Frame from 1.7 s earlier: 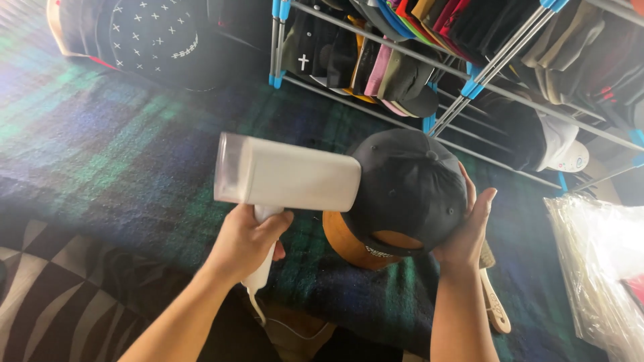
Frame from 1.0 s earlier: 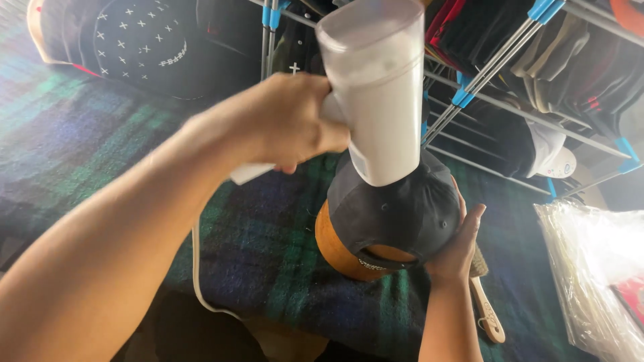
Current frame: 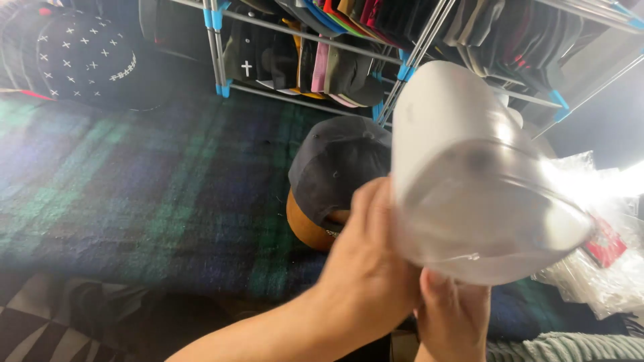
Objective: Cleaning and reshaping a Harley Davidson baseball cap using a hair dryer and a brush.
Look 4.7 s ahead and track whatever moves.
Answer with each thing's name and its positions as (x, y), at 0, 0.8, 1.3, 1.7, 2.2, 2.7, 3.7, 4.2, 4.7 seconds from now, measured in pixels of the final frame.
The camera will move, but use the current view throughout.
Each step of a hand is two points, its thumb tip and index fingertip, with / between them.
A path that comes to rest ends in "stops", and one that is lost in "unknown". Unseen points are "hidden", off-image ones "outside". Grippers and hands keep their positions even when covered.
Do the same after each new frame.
white handheld steamer (hair dryer): (468, 181) (433, 127) (478, 191) (489, 228) (465, 119) (437, 172) (461, 204) (424, 149) (483, 224)
black Harley Davidson baseball cap: (340, 169) (345, 174) (352, 168) stops
left hand: (430, 258)/(400, 181) (335, 214)/(298, 139) (333, 216)/(296, 145) (332, 217)/(296, 150) (332, 215)/(298, 148) (336, 226)/(292, 149) (333, 219)/(296, 149) (335, 226)/(293, 150) (330, 218)/(296, 151)
right hand: (431, 267)/(428, 242) (442, 173)/(449, 142) (470, 225)/(463, 223) (475, 250)/(464, 252) (469, 142)/(467, 150) (447, 186)/(437, 192) (455, 220)/(446, 215) (431, 160)/(422, 171) (471, 241)/(465, 236)

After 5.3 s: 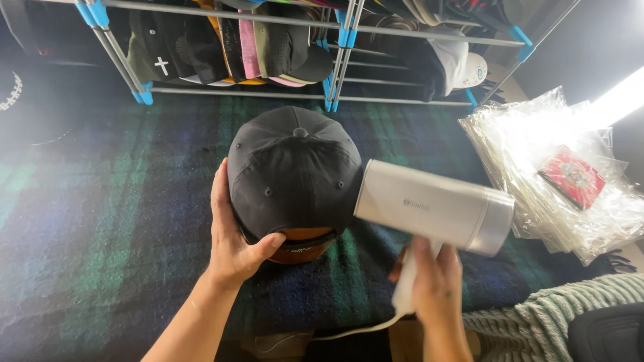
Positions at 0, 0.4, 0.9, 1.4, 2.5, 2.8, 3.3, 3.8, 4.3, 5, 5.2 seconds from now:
white handheld steamer (hair dryer): (431, 211) (387, 133) (453, 188) (444, 150) (417, 128) (410, 81) (416, 155) (439, 249) (337, 122) (154, 273) (95, 304)
black Harley Davidson baseball cap: (294, 174) (295, 176) (293, 177) (293, 176) (282, 179) (290, 176) (294, 178) (289, 177) (263, 185) (231, 203) (231, 203)
left hand: (279, 236)/(223, 164) (290, 240)/(220, 162) (287, 240)/(219, 163) (278, 237)/(222, 166) (278, 239)/(221, 168) (279, 238)/(221, 167) (284, 242)/(220, 166) (279, 238)/(223, 168) (276, 240)/(221, 168) outside/(179, 294) outside/(176, 288)
right hand: (422, 235)/(413, 224) (396, 147)/(386, 157) (442, 213)/(435, 214) (437, 183)/(434, 171) (420, 195)/(443, 168) (421, 109)/(427, 107) (422, 174)/(424, 173) (426, 271)/(463, 246) (366, 196)/(389, 157) (210, 286)/(202, 225) (188, 330)/(179, 291)

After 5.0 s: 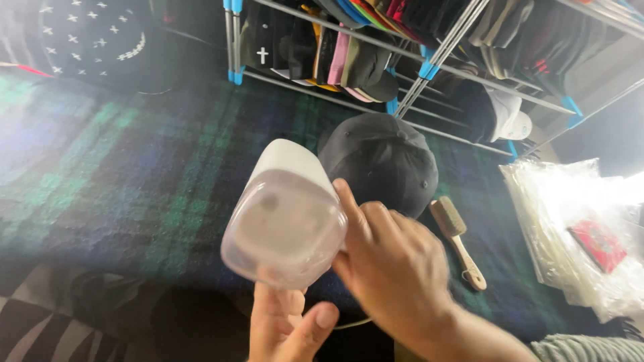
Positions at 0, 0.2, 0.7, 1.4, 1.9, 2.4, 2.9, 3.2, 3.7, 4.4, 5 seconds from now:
white handheld steamer (hair dryer): (287, 211) (252, 222) (352, 182) (267, 215) (255, 126) (338, 57) (264, 102) (327, 74) (191, 115) (183, 124) (183, 124)
black Harley Davidson baseball cap: (380, 163) (380, 163) (380, 163) (379, 169) (372, 174) (375, 177) (370, 174) (373, 175) (360, 174) (361, 176) (370, 162)
left hand: (325, 308)/(292, 236) (313, 285)/(297, 229) (347, 241)/(332, 206) (291, 241)/(278, 234) (261, 154)/(248, 150) (319, 99)/(299, 77) (264, 136)/(246, 127) (307, 123)/(283, 90) (200, 127)/(183, 136) (235, 118)/(219, 140) (331, 118)/(330, 120)
right hand: (323, 235)/(338, 183) (295, 267)/(305, 230) (478, 194)/(470, 191) (436, 139)/(397, 137) (437, 159)/(406, 156) (432, 164)/(402, 148) (434, 164)/(406, 155) (437, 160)/(406, 155) (424, 168)/(401, 161) (399, 177)/(399, 171) (442, 152)/(435, 144)

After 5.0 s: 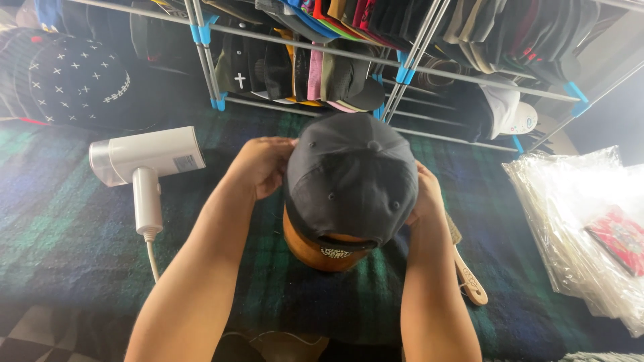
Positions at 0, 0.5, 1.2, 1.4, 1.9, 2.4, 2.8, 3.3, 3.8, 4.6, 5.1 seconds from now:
black Harley Davidson baseball cap: (351, 179) (469, 80) (368, 73) (353, 97) (346, 186) (340, 217) (343, 214) (347, 216) (343, 194) (334, 189) (332, 188)
left hand: (299, 140)/(303, 140) outside/(359, 62) (304, 83)/(304, 49) (317, 130)/(321, 112) (288, 235)/(304, 226) (258, 264)/(286, 240) (278, 133)/(313, 136) (282, 155)/(310, 154) (277, 154)/(293, 143) (270, 151)/(287, 143) (273, 148)/(289, 137)
right hand: (431, 160)/(423, 152) (592, 84)/(596, 105) (434, 84)/(438, 74) (419, 136)/(423, 126) (402, 262)/(411, 249) (403, 296)/(408, 259) (428, 185)/(425, 174) (424, 184)/(378, 176) (407, 173)/(411, 158) (382, 162)/(385, 148) (384, 167)/(387, 154)

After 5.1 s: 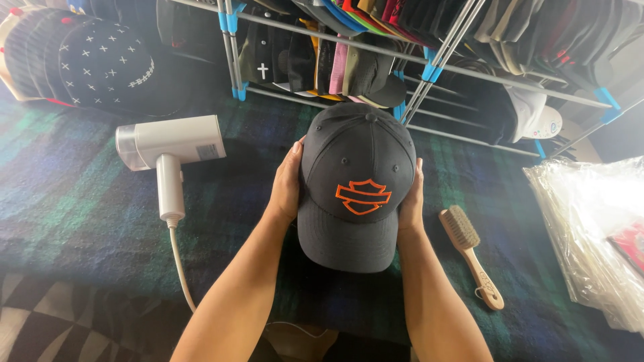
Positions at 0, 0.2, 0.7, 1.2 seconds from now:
left hand: (299, 140)/(314, 130) (299, 148)/(304, 127) (266, 161)/(260, 138) (192, 183)/(173, 186)
right hand: (409, 165)/(411, 152) (413, 173)/(413, 158) (416, 170)/(413, 151) (424, 165)/(395, 153)

